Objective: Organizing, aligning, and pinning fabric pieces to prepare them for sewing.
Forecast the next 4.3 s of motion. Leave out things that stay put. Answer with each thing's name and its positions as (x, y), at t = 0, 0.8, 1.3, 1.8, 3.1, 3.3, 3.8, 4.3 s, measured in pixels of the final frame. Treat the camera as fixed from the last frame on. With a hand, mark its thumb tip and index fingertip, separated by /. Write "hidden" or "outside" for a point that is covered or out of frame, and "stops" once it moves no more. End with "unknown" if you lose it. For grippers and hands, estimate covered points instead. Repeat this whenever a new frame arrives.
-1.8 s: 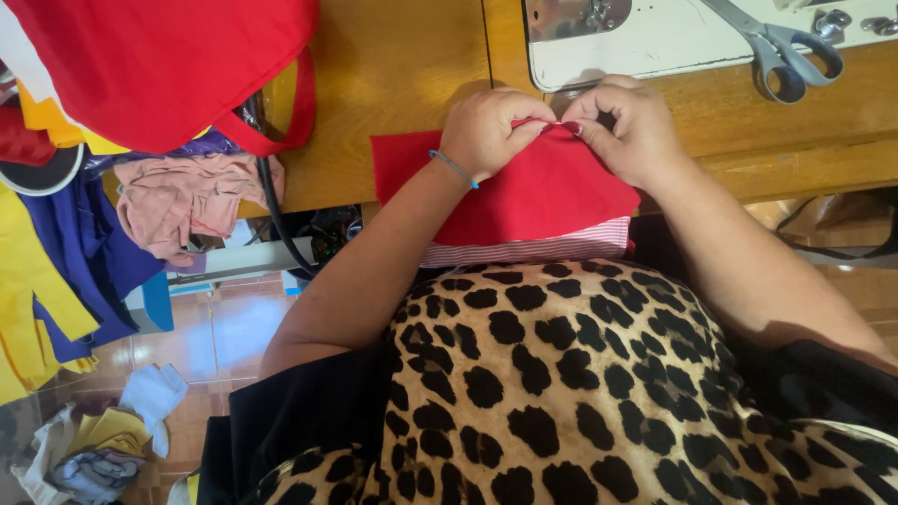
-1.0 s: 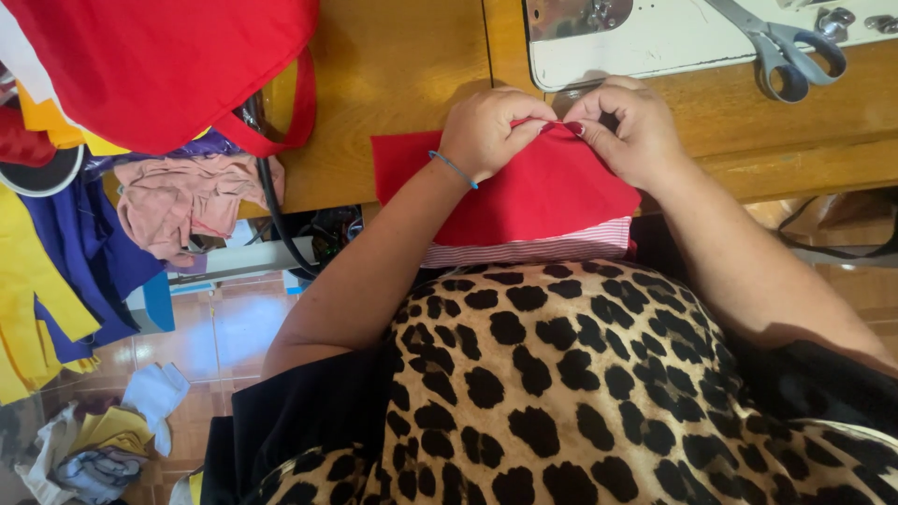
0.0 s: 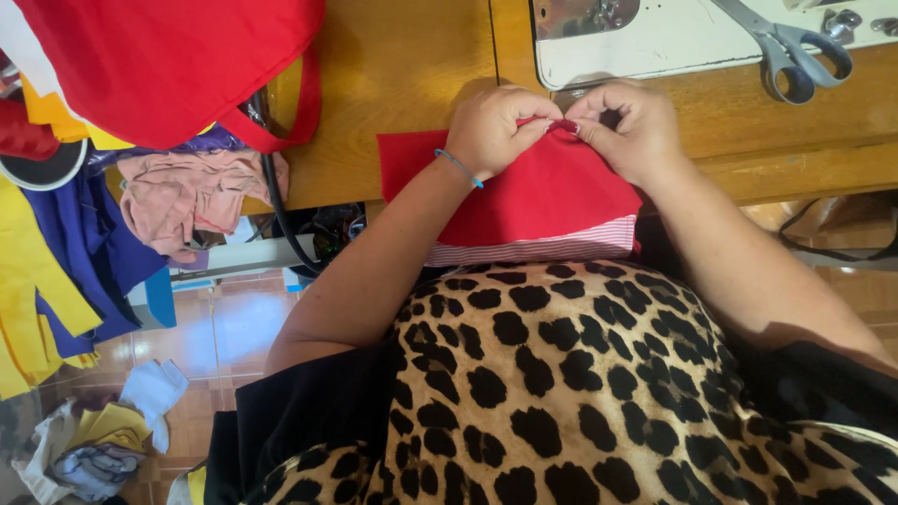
red fabric piece with striped lining: (514, 189) (515, 188) (509, 189) (511, 192) (552, 177) (553, 170) (512, 189) (549, 198)
left hand: (548, 117)/(559, 124) (432, 242)/(442, 199) (431, 228)/(439, 216) (421, 218)/(431, 219) (457, 156)/(471, 122) (458, 137)/(472, 123) (462, 121)/(471, 120) (503, 175)/(495, 141)
right hand: (569, 122)/(571, 117) (629, 229)/(610, 191) (639, 223)/(618, 200) (635, 221)/(619, 201) (643, 38)/(640, 42) (653, 27)/(655, 40) (600, 167)/(590, 146) (651, 118)/(630, 129)

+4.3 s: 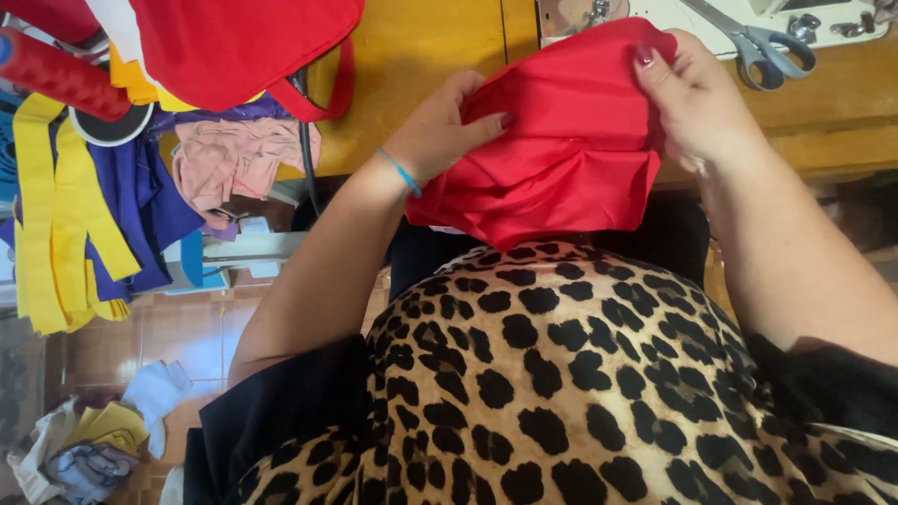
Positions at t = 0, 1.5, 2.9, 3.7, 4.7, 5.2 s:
red fabric piece with striped lining: (550, 143) (576, 229) (590, 214) (601, 303) (602, 368) (622, 352)
left hand: (511, 120)/(506, 99) (538, 216)/(530, 204) (581, 187)/(567, 170) (580, 286)/(589, 269) (576, 358)/(585, 349) (609, 344)/(607, 334)
right hand: (633, 62)/(618, 79) (643, 236)/(646, 228) (620, 249)/(610, 245) (634, 390)/(639, 375) (640, 390)/(647, 380) (640, 374)/(646, 370)

